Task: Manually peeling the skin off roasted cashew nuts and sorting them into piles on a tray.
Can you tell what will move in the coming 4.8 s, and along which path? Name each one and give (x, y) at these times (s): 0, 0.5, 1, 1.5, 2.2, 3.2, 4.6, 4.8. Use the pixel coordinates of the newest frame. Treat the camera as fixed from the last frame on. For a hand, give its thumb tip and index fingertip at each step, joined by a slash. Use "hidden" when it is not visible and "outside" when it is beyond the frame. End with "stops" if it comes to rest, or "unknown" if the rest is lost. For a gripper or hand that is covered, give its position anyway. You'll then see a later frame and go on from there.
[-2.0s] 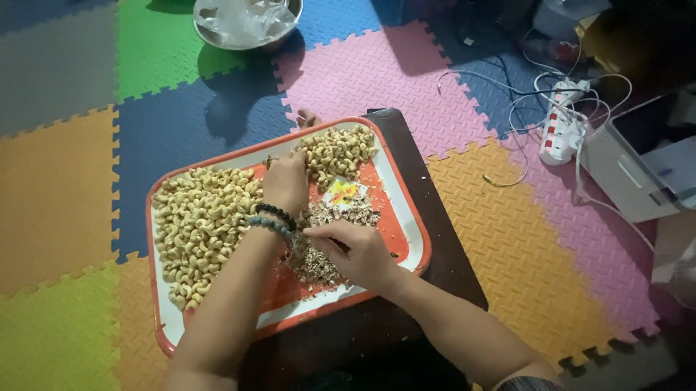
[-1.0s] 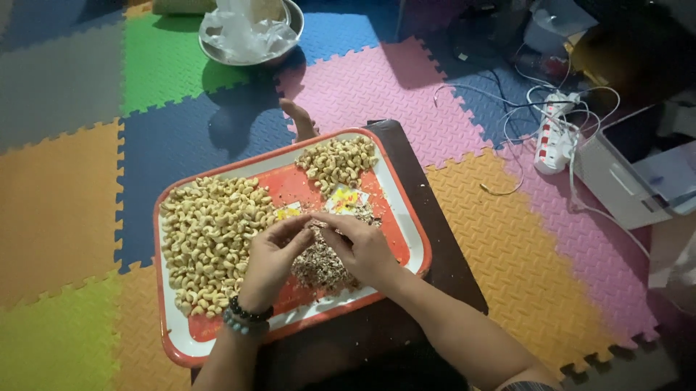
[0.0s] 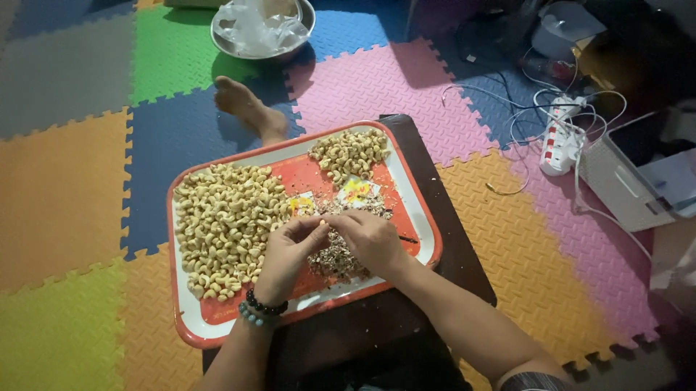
small dark-handled knife: (400, 237) (360, 228) (359, 230) (361, 228) (360, 229) (361, 227) (387, 201) (382, 203)
cashew nut: hidden hidden hidden hidden hidden hidden (334, 169) (340, 182)
left hand: (328, 228)/(328, 220) (328, 222)/(324, 209) (333, 227)/(325, 216) (333, 227)/(325, 218) (333, 226)/(325, 221) (329, 224)/(323, 212) (336, 168)/(332, 165) (333, 183)/(336, 184)
right hand: (335, 221)/(324, 216) (341, 222)/(329, 208) (336, 225)/(329, 209) (341, 224)/(333, 210) (338, 226)/(328, 211) (341, 221)/(329, 210) (371, 191)/(364, 180) (366, 195)/(359, 181)

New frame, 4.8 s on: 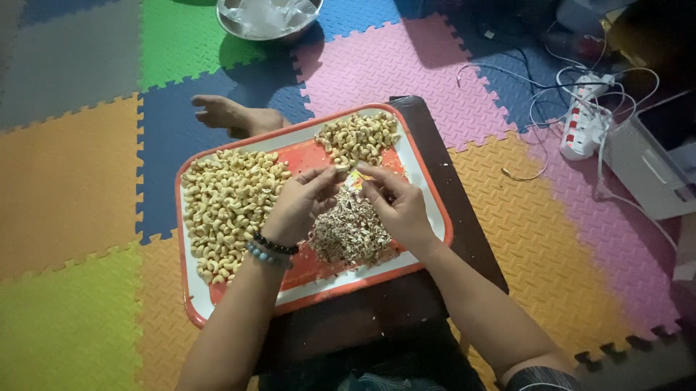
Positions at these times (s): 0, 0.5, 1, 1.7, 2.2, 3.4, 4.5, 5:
small dark-handled knife: (383, 190) (380, 195) (382, 192) (384, 190) (374, 193) (368, 203) stops
cashew nut: hidden hidden hidden (332, 148) (343, 176) (335, 191) (331, 193) (332, 196)
left hand: (333, 169)/(336, 171) (283, 185)/(277, 176) (328, 150)/(325, 144) (335, 160)/(337, 155) (333, 179)/(343, 166) (328, 192)/(331, 190) (333, 196)/(333, 184) (335, 199)/(336, 190)
right hand: (365, 182)/(358, 167) (363, 188)/(355, 175) (367, 184)/(359, 171) (369, 180)/(359, 165) (356, 189)/(350, 172) (350, 196)/(340, 183) (345, 199)/(336, 185) (345, 197)/(338, 192)

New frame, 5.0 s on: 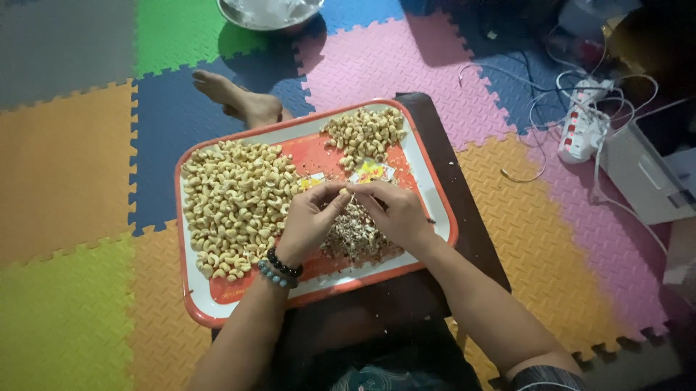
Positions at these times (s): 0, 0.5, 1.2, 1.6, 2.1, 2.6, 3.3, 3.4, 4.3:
cashew nut: hidden hidden hidden hidden hidden hidden (334, 140) (329, 145) (345, 190)
left hand: (346, 195)/(347, 186) (348, 198)/(349, 189) (348, 196)/(348, 186) (348, 200)/(349, 191) (335, 188)/(334, 176) (279, 185)/(276, 166) (331, 155)/(335, 150) (328, 154)/(331, 148) (342, 195)/(340, 186)
right hand: (358, 193)/(351, 188) (357, 195)/(347, 190) (362, 193)/(356, 187) (358, 196)/(354, 193) (359, 196)/(352, 187) (358, 203)/(350, 195) (354, 206)/(345, 201) (356, 207)/(345, 200) (359, 198)/(352, 179)

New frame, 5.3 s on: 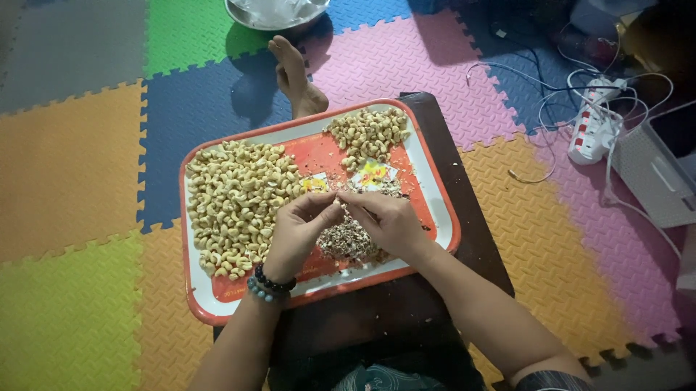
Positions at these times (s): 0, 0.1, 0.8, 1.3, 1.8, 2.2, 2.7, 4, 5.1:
right hand: (350, 203)/(338, 191) (352, 199)/(340, 189) (348, 207)/(349, 205) (348, 216)/(350, 214) (344, 218)/(348, 212) (347, 210)/(351, 210) (353, 208)/(354, 206) (352, 205)/(341, 185) (351, 206)/(341, 193)

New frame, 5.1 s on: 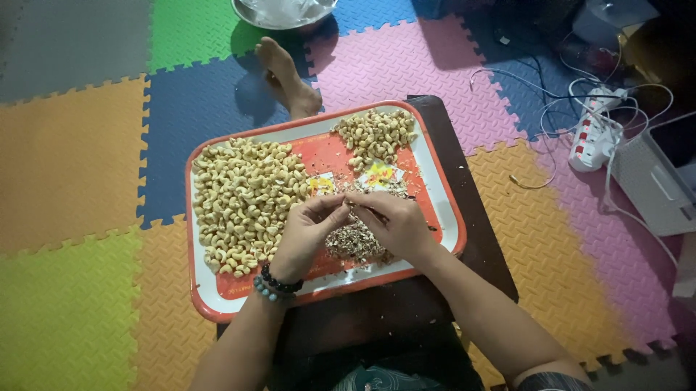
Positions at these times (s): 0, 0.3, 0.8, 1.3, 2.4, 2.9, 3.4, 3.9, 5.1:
small dark-handled knife: (380, 216) (380, 216) (384, 219) (383, 219) (383, 216) (383, 212) (381, 213) (396, 217) (380, 214)

